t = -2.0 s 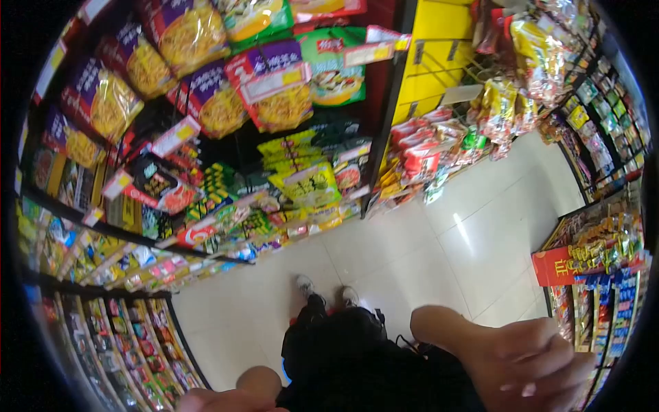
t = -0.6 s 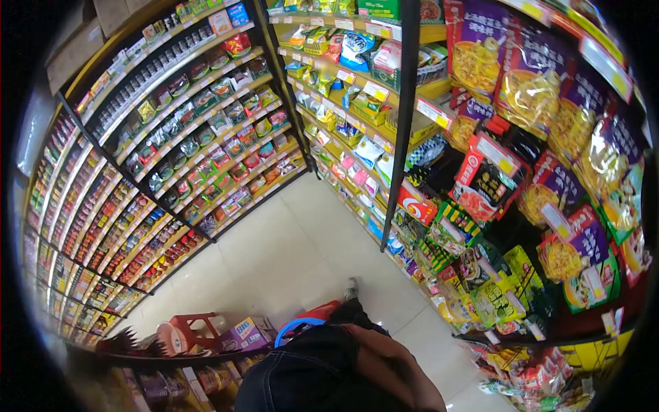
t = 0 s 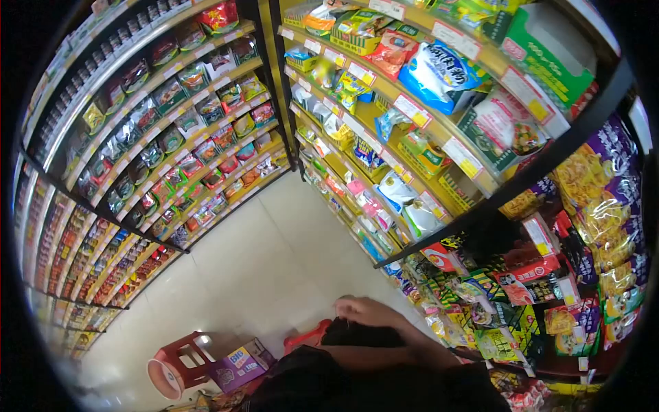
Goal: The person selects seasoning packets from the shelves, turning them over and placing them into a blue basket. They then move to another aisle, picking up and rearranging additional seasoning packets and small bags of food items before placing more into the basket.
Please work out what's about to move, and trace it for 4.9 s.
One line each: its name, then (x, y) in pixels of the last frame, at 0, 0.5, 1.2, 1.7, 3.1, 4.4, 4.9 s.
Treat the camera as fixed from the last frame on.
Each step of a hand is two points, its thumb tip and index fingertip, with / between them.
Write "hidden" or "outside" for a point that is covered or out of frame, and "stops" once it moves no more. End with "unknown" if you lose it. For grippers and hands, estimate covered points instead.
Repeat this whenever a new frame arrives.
blue and white powder bag: (441, 75) (441, 75) (432, 77) (422, 76) (345, 92) stops
yellow chicken essence packet: (352, 91) (352, 91) (352, 91) (352, 91) (337, 145) (443, 76) (443, 76)
left hand: (447, 371)/(451, 373) (378, 273)/(384, 273) (341, 209)/(344, 213) (301, 193)/(304, 196) (342, 85)/(341, 89) (182, 158)/(185, 154) (177, 148)/(184, 144)
right hand: (342, 312)/(336, 308) (442, 123)/(443, 109) (433, 96)/(442, 95) (430, 78)/(441, 79) (326, 164)/(314, 174) (392, 70)/(401, 70) (402, 45)/(407, 47)

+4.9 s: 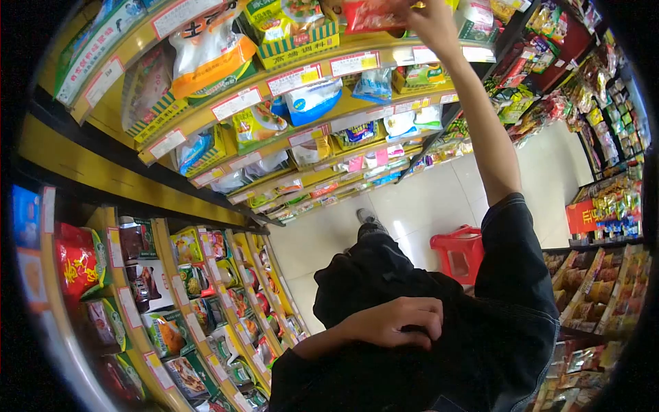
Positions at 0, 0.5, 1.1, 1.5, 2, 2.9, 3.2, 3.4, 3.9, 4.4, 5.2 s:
red seasoning packet: (375, 13) (420, 178) (358, 224) (355, 217) (376, 218) (421, 75) (417, 77) (422, 74) stops
green seasoning packet: (422, 75) (422, 75) (418, 79) (448, 121) (355, 5) (361, 8) stops
pink and white MSG bag: (476, 16) (476, 16) (476, 16) (476, 16) (476, 16) (476, 16) (476, 16) (476, 16) (476, 16) (489, 17) (434, 159)
left hand: (430, 347)/(431, 337) (366, 219)/(362, 212) (363, 242)/(356, 238) (361, 232)/(357, 230) (382, 233)/(375, 228) (384, 192)/(385, 190) (377, 228)/(378, 224) (380, 226)/(382, 224) (361, 227)/(362, 225) (356, 237)/(358, 233) (365, 219)/(373, 216)
right hand: (398, 2)/(397, 1) (439, 176)/(439, 181) (425, 70)/(432, 58) (457, 134)/(463, 127) (374, 27)/(370, 13) (431, 58)/(430, 57) (426, 66)/(434, 55) (435, 69)/(443, 56) (490, 15)/(499, 7) (503, 13)/(502, 23) (454, 163)/(456, 166)

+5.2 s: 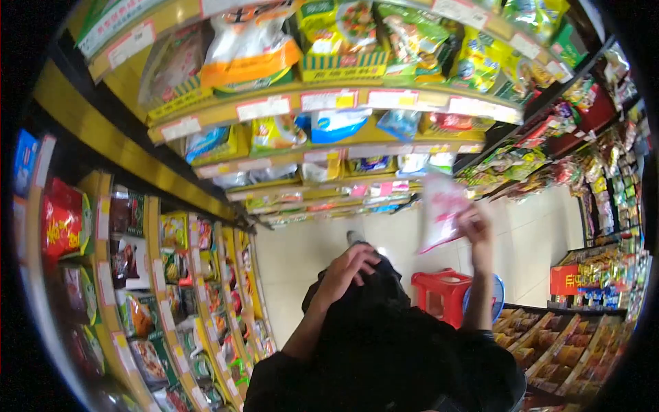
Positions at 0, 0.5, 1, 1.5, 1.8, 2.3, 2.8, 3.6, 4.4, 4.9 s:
pink and white MSG bag: (444, 211) (289, 270) (278, 286) (266, 145) (273, 130) stops
yellow-green bouillon packet: (277, 133) (277, 133) (271, 131) (398, 238) (452, 231) (525, 86) (512, 76) stops
light blue clear bag: (398, 125) (398, 125) (398, 125) (398, 125) (398, 125) (398, 125) (398, 125) (391, 122) (307, 267) (287, 300)
left hand: (363, 254)/(370, 252) (291, 278)/(290, 274) (278, 296)/(276, 289) (268, 154)/(254, 154) (273, 129)/(250, 116) (291, 148)/(292, 130) (293, 147)/(292, 129) (291, 171)/(285, 151) (290, 264)/(295, 265) (269, 301)/(273, 297)
right hand: (461, 219)/(462, 223) (372, 207)/(369, 201) (283, 134)/(296, 130) (415, 248)/(412, 232) (463, 246)/(459, 245) (543, 92)/(544, 87) (528, 67)/(532, 65) (397, 122)/(403, 128) (357, 136)/(363, 139) (264, 27)/(287, 39)

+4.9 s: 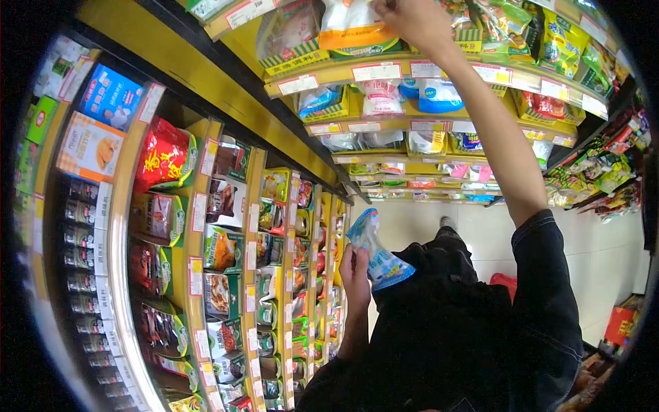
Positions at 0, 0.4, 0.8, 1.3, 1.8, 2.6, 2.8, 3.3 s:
light blue clear bag: (377, 252) (310, 169) (369, 25) (363, 29) (366, 17) stops
orange and white starch bag: (356, 25) (393, 101) (517, 142) (485, 109) (495, 104) stops
left hand: (360, 248)/(364, 247) (283, 163)/(293, 158) (356, 10)/(340, 10) (352, 5)/outside (420, 158)/(419, 141) (436, 277)/(437, 275) (489, 283)/(483, 282) (518, 304)/(509, 305)
right hand: (372, 2)/(393, 13) (439, 70)/(429, 74) (538, 145)/(533, 151) (509, 101)/(514, 102) (496, 129)/(494, 109) (511, 209)/(515, 196) (511, 297)/(510, 292) (530, 345)/(527, 341)

